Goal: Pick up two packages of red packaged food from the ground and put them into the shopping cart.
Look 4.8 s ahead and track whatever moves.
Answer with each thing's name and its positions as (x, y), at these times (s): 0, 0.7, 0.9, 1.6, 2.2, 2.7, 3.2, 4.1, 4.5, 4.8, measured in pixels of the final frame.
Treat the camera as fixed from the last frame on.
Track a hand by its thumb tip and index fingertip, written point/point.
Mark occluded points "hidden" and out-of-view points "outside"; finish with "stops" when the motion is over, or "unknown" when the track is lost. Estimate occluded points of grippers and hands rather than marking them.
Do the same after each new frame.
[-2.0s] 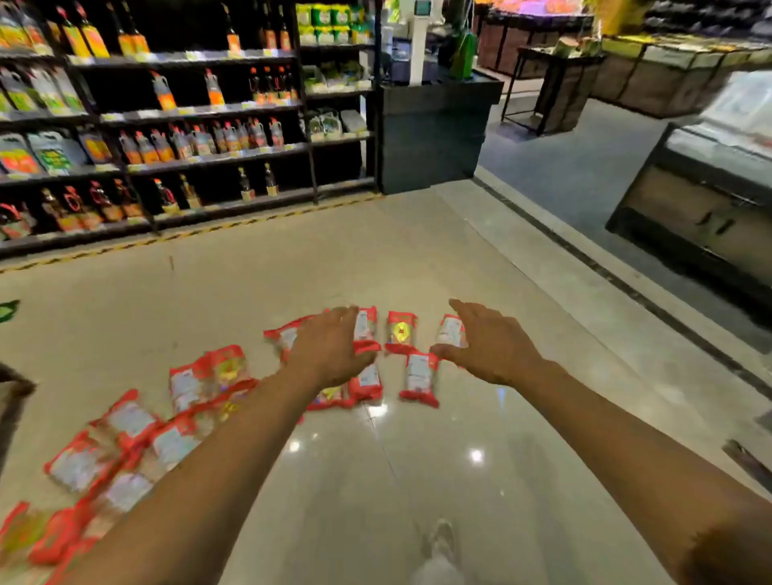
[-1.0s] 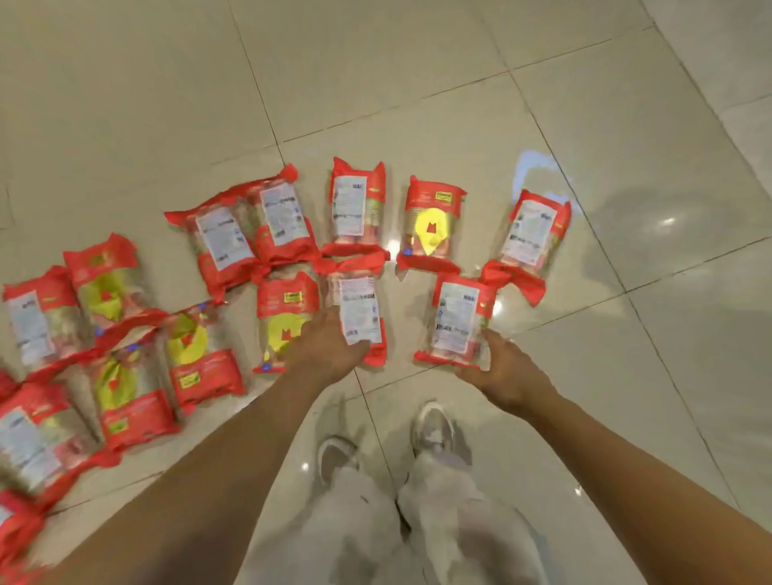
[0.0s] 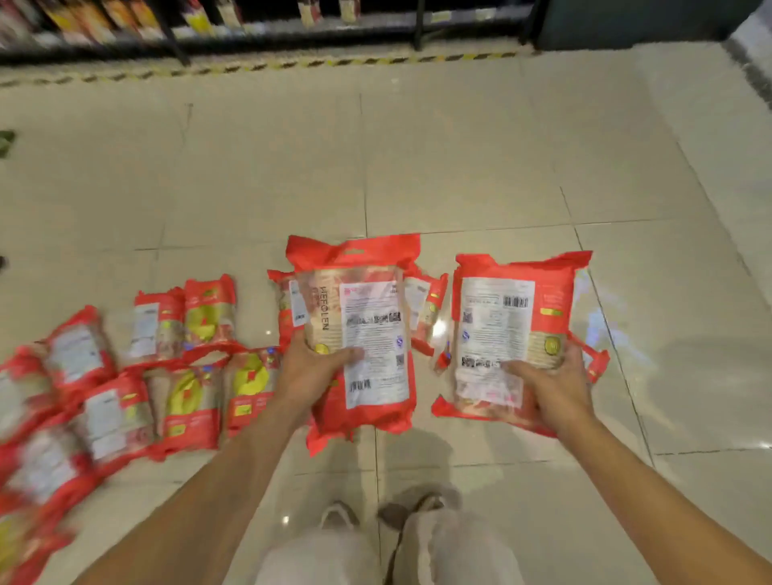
red food package: (358, 340) hidden hidden hidden hidden outside outside hidden hidden hidden
red food package: (509, 340) hidden hidden hidden hidden hidden outside hidden hidden hidden

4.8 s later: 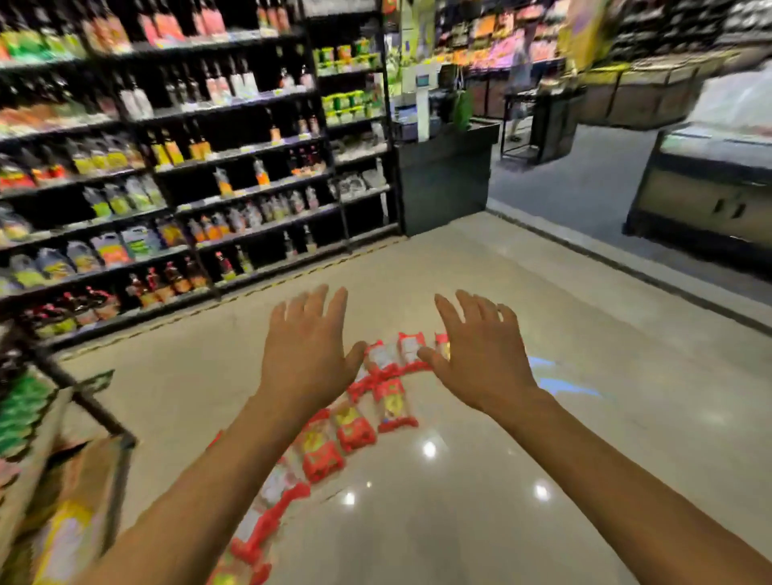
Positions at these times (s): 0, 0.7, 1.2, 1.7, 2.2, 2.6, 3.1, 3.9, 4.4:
red food package: (443, 346) (443, 346) (443, 346) (443, 346) (450, 350) (450, 325) (419, 207) (478, 298) outside
red food package: (497, 349) (497, 349) (497, 349) (497, 349) (497, 346) (492, 323) (453, 201) (397, 262) (299, 428)
left hand: (366, 345)/(342, 292) (498, 245)/(483, 218) (483, 213)/(473, 198) (467, 277)/(457, 271) (452, 347)/(439, 352) (454, 320)/(443, 327) (426, 205)/(409, 215) (481, 296)/(480, 337) (424, 551)/outside
right hand: (421, 346)/(439, 297) (525, 247)/(539, 225) (504, 212)/(513, 199) (497, 275)/(501, 272) (496, 347)/(506, 352) (492, 321)/(502, 323) (461, 202)/(462, 196) (419, 270)/(388, 254) (336, 414)/(281, 404)

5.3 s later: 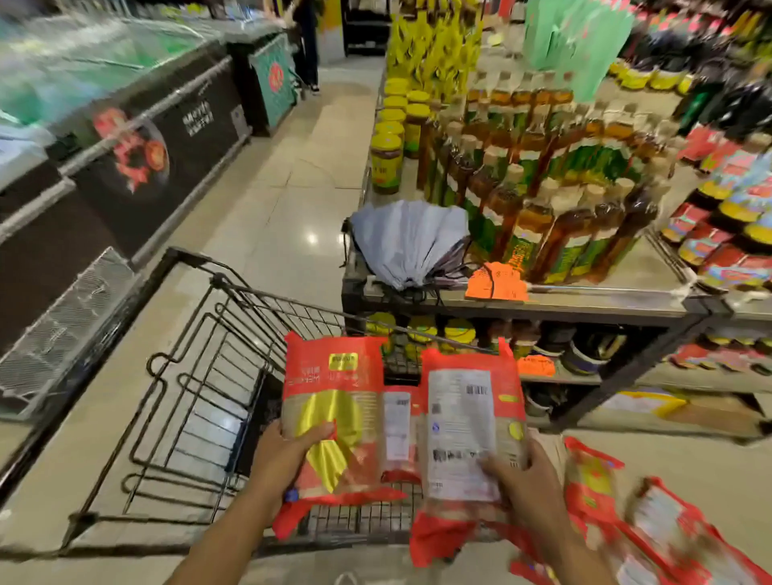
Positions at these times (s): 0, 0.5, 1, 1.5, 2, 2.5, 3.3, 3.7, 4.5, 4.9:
red food package: (470, 440) (454, 435) (454, 429) (460, 435) hidden hidden hidden hidden hidden hidden
left hand: (337, 431)/(318, 420) (336, 415)/(326, 413) (336, 400)/(331, 391) (457, 293)/(448, 235) unknown
right hand: (476, 461)/(496, 437) (455, 446)/(465, 438) (451, 416)/(471, 400) (488, 322)/(542, 281) unknown

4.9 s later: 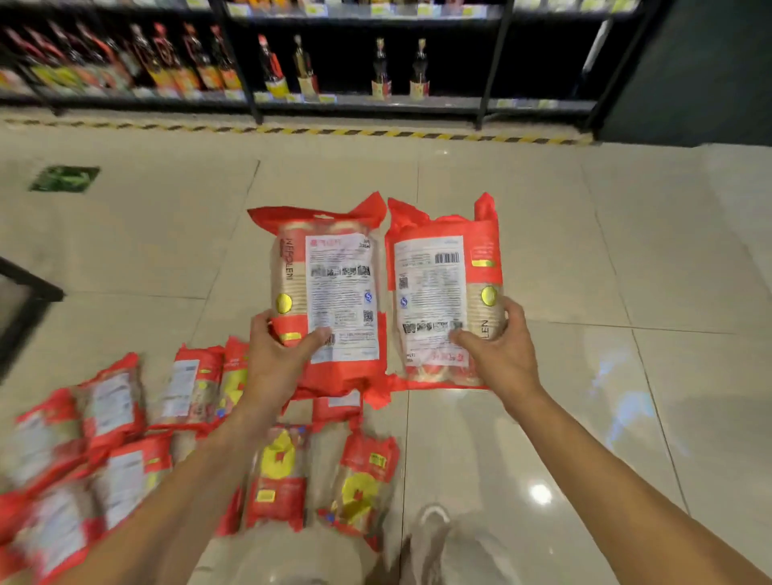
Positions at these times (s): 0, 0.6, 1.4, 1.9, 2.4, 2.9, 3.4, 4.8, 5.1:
red food package: (328, 299) hidden hidden hidden hidden outside hidden hidden hidden
red food package: (444, 299) hidden hidden hidden hidden outside outside stops

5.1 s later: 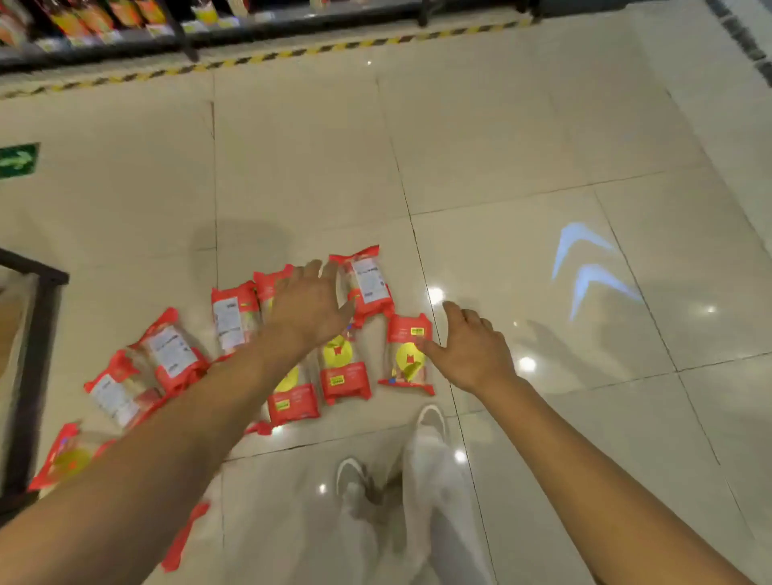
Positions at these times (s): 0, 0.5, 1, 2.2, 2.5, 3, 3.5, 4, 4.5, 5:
red food package: (367, 282) (367, 284) (359, 271) hidden hidden outside outside outside outside outside
red food package: (408, 352) (408, 350) (426, 320) hidden hidden hidden outside outside hidden hidden
left hand: (352, 302)/(330, 262) (374, 308)/(353, 307) (369, 286)/(365, 290) unknown
right hand: (419, 336)/(447, 302) (416, 358)/(438, 350) (427, 331)/(440, 316) unknown

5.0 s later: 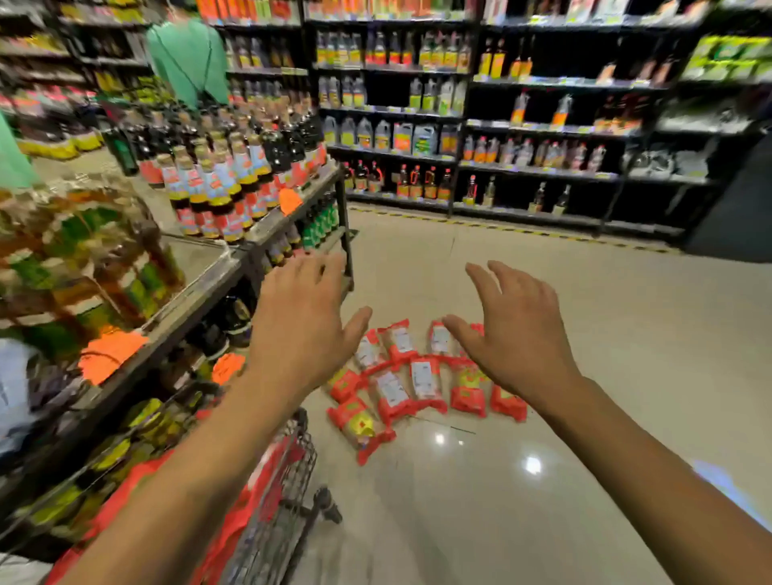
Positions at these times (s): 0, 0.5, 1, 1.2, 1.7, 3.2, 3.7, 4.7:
red food package: (479, 343) (479, 343) (479, 343) (479, 343) (479, 341) (441, 243) (323, 328) outside
red food package: (509, 400) (509, 400) (509, 400) (509, 400) (509, 400) (541, 198) (420, 236) (200, 430)
left hand: (371, 306)/(339, 257) (709, 309)/(678, 257) (601, 262)/(586, 235) (558, 263)/(545, 246) (492, 339)/(486, 338) (482, 201)/(478, 209) (403, 312)/(422, 298) outside
right hand: (446, 316)/(472, 269) outside (656, 276)/(666, 259) (601, 273)/(609, 263) (524, 369)/(532, 371) (561, 194)/(559, 189) (456, 238)/(450, 218) (193, 429)/(209, 416)

